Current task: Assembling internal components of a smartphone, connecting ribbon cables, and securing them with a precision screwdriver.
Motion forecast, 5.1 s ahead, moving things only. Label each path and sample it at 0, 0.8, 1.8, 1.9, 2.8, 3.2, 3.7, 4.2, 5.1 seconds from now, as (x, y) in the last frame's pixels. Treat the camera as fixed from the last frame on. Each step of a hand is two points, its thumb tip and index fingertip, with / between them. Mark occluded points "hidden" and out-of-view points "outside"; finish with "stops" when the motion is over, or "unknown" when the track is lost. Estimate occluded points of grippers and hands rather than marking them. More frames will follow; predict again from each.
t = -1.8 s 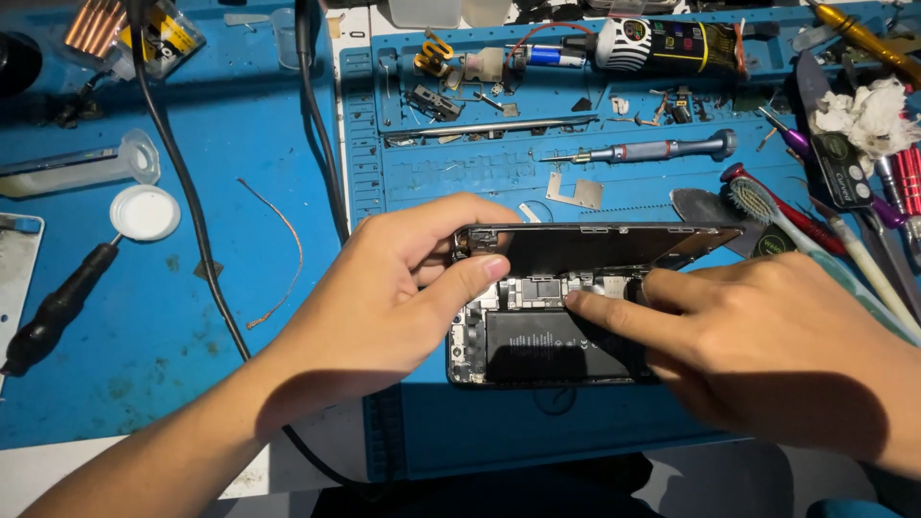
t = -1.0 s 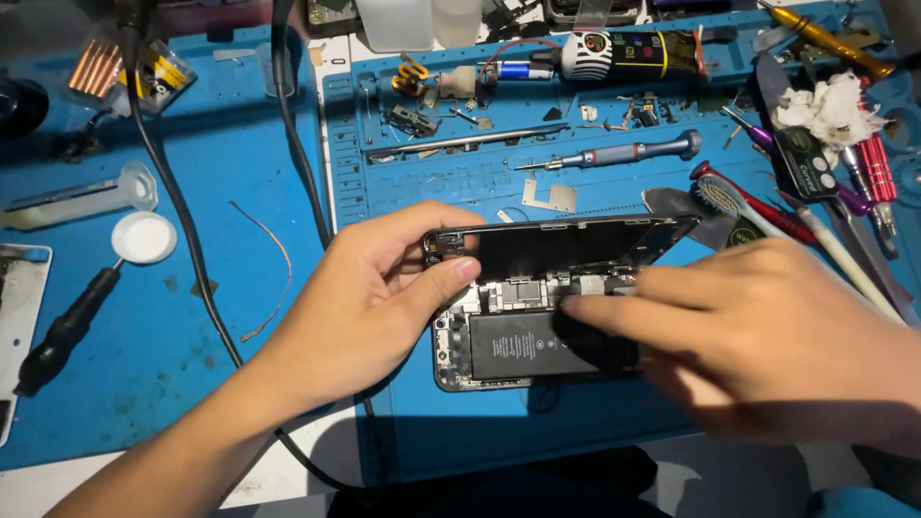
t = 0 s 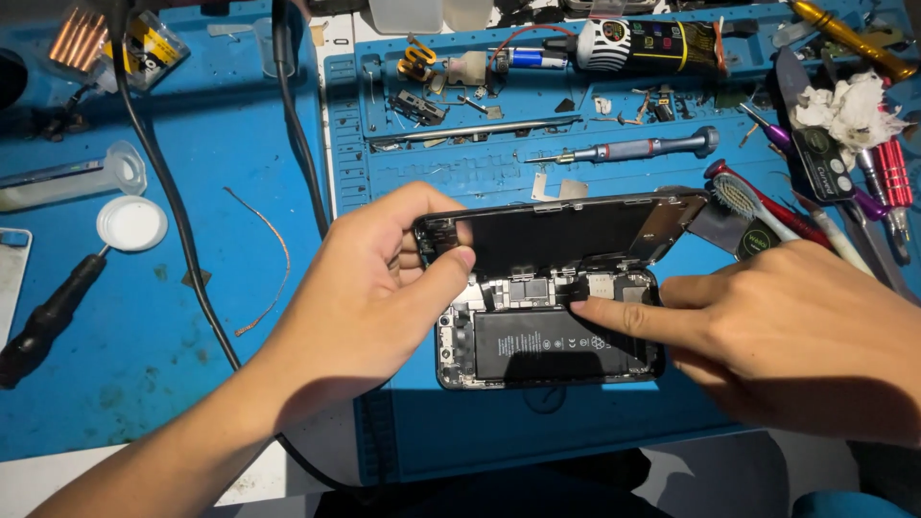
left hand: (468, 255)/(470, 261) (469, 256)/(475, 255) (473, 255)/(489, 240) (472, 253)/(491, 236) (477, 258)/(498, 243) (480, 257)/(499, 246) (484, 263)/(511, 248) (483, 261)/(510, 243) (478, 253)/(514, 230)
right hand: (690, 348)/(581, 294) (684, 319)/(579, 289) (706, 326)/(586, 295) (711, 320)/(585, 294) (678, 367)/(574, 298) (676, 346)/(590, 300) (678, 350)/(572, 291) (615, 357)/(573, 307) (580, 322)/(556, 308)

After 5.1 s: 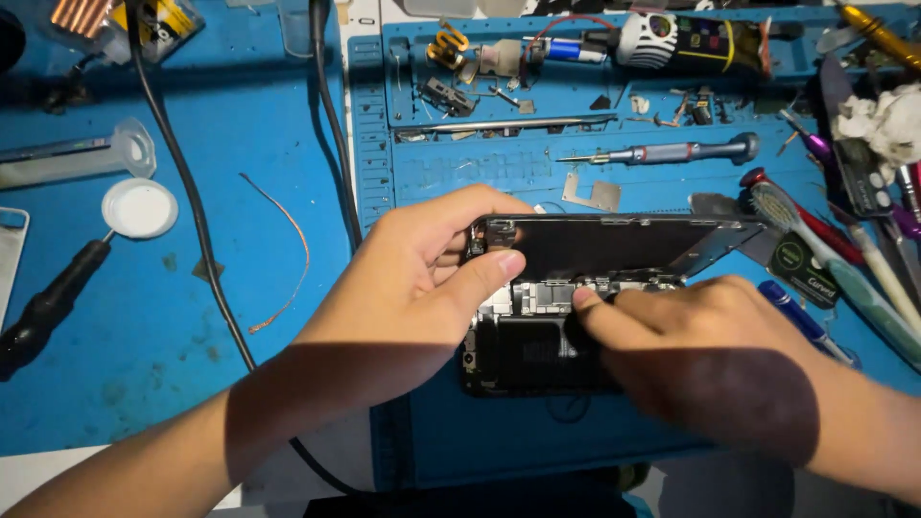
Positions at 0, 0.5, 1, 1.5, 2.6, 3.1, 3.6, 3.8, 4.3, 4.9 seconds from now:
black smartphone with hinged screen: (580, 304) (590, 308) (594, 311) (596, 319) (580, 338) stops
left hand: (521, 255)/(556, 232) (517, 259)/(537, 242) (519, 264)/(536, 237) (523, 272)/(536, 238) (491, 423)/(539, 294) (489, 421)/(531, 294) (496, 422)/(513, 302) (496, 424)/(517, 288) (497, 425)/(515, 302) (496, 423)/(515, 309)
right hand: (608, 328)/(584, 312) (643, 349)/(589, 309) (670, 348)/(600, 313) (759, 318)/(728, 276) (654, 407)/(665, 337) (654, 411)/(672, 340) (654, 412)/(678, 331) (658, 419)/(661, 296) (670, 410)/(637, 274) (671, 410)/(634, 275)

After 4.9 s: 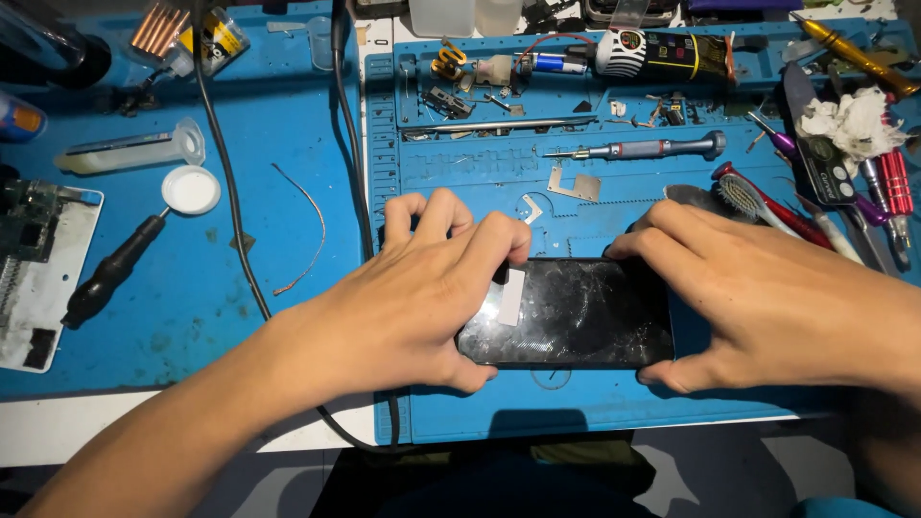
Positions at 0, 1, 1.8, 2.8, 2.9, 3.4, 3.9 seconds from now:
left hand: (487, 386)/(502, 277) (487, 388)/(499, 281) (488, 383)/(499, 287) (483, 391)/(496, 290) (484, 389)/(495, 292) (480, 382)/(494, 295) (487, 449)/(492, 313)

